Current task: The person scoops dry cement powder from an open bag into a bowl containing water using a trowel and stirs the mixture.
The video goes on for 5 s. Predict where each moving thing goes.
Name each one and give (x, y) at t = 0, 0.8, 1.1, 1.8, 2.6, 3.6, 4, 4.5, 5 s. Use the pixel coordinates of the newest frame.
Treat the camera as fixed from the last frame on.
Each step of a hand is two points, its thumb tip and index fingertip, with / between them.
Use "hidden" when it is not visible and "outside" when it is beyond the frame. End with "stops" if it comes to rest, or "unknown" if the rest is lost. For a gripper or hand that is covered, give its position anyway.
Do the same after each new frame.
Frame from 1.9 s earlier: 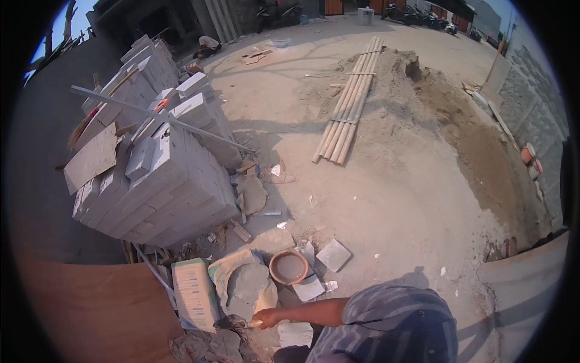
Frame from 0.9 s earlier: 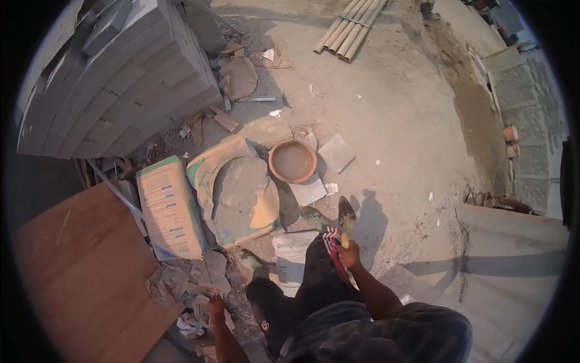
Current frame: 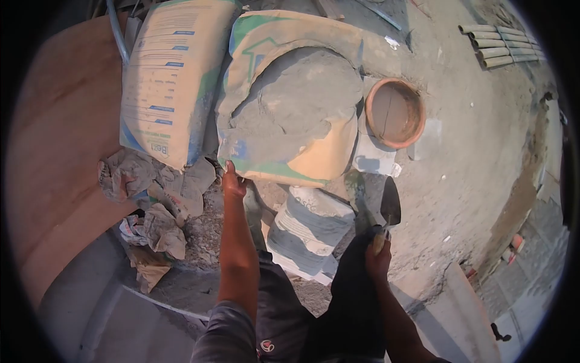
metal trowel with wooden handle: (389, 214) (386, 215) (386, 216) (390, 213) (402, 196) (288, 81) (355, 116) (402, 123) (426, 125)
left hand: (224, 159)/(233, 160) (203, 146)/(213, 144) (298, 173)/(301, 174) (292, 188)/(303, 180) (277, 264)/(246, 258) (260, 253)/(240, 251) (268, 252)/(247, 250) stops
right hand: (369, 246)/(378, 238) (372, 246)/(381, 240) (373, 246)/(381, 240) (378, 244)/(384, 240) (385, 228)/(396, 218) (295, 108)/(304, 97) (360, 154)/(365, 142) (401, 142)/(403, 139) (407, 149)/(417, 143)

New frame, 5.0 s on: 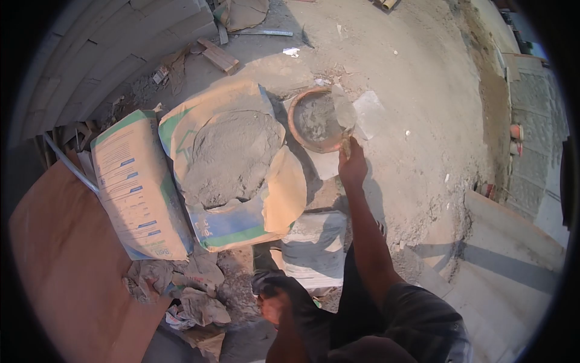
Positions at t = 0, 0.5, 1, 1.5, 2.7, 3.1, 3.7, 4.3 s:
metal trowel with wooden handle: (344, 120) (262, 134) (206, 153) (251, 161) (292, 137) (250, 178) (241, 167) (329, 121)
right hand: (339, 151)/(345, 140) (265, 151)/(270, 141) (220, 161)/(216, 149) (275, 179)/(273, 164) (306, 166)/(310, 150) (251, 197)/(256, 184) (258, 190)/(257, 178) (333, 140)/(338, 133)

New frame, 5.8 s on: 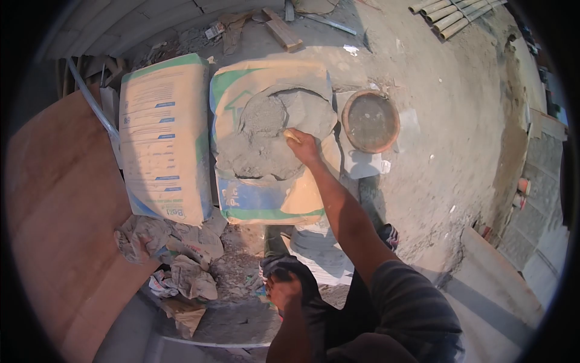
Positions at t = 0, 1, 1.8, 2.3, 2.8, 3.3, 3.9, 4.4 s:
metal trowel with wooden handle: (275, 123) (379, 127) (397, 134) (326, 124) (292, 153) (325, 154) (378, 125) (399, 128)
right hand: (289, 140)/(289, 128) (381, 141)/(379, 140) (392, 150)/(397, 147) (330, 146)/(334, 136) (309, 164)/(307, 152) (345, 174)/(341, 166) (382, 139)/(379, 139) (395, 146)/(401, 140)

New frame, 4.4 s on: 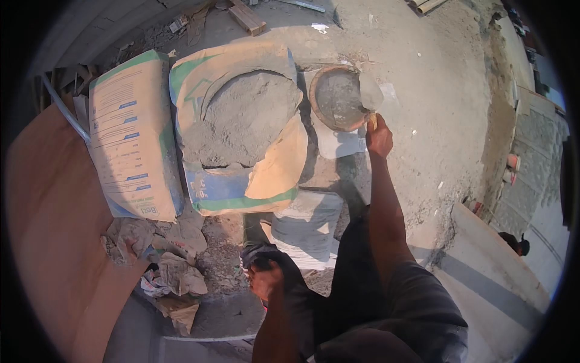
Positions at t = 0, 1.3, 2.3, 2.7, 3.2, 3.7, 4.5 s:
metal trowel with wooden handle: (371, 102) (231, 133) (335, 108) (336, 107) (318, 110) (244, 112) (339, 138)
right hand: (368, 121)/(375, 115) (250, 145)/(249, 132) (333, 127)/(337, 126) (337, 121)/(335, 128) (333, 119)/(319, 126) (257, 117)/(262, 115) (350, 163)/(349, 155)

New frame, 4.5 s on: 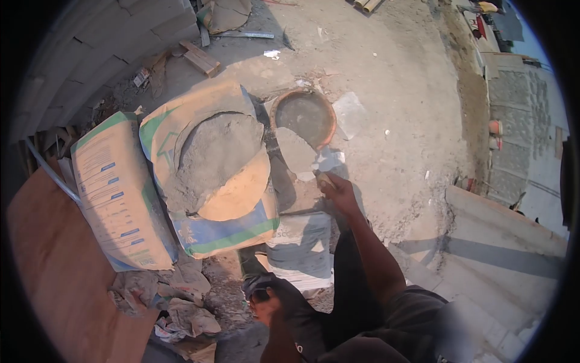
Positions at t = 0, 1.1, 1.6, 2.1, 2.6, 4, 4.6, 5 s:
metal trowel with wooden handle: (304, 162) (344, 127) (212, 152) (198, 147) (198, 176) (320, 127) (251, 128) (222, 144)
left hand: (269, 289)/(252, 294) (266, 290)/(250, 295) (261, 291)/(245, 296) (258, 292)/(245, 295) (260, 292)/(247, 296) (272, 289)/(257, 293) (267, 290)/(253, 294) (267, 291)/(252, 294)
right hand: (319, 183)/(318, 175) (338, 155)/(347, 147) (237, 166)/(235, 152) (210, 158)/(211, 147) (213, 180)/(211, 168) (328, 138)/(330, 134) (262, 147)/(263, 134) (237, 160)/(236, 148)

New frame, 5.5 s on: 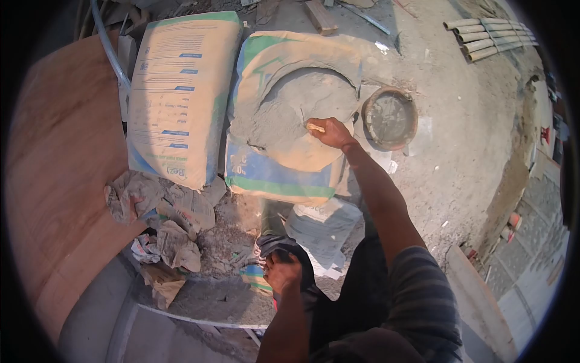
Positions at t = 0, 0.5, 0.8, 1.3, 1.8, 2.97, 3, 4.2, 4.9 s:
metal trowel with wooden handle: (295, 123) (329, 131) (401, 143) (400, 132) (421, 126) (278, 94) (278, 94) (314, 125) (394, 129)
right hand: (312, 131)/(309, 122) (348, 155)/(345, 143) (398, 168)/(400, 159) (398, 144)/(397, 143) (412, 152)/(420, 142) (290, 101)/(286, 92) (291, 103)/(287, 94) (335, 147)/(333, 135) (397, 143)/(398, 138)

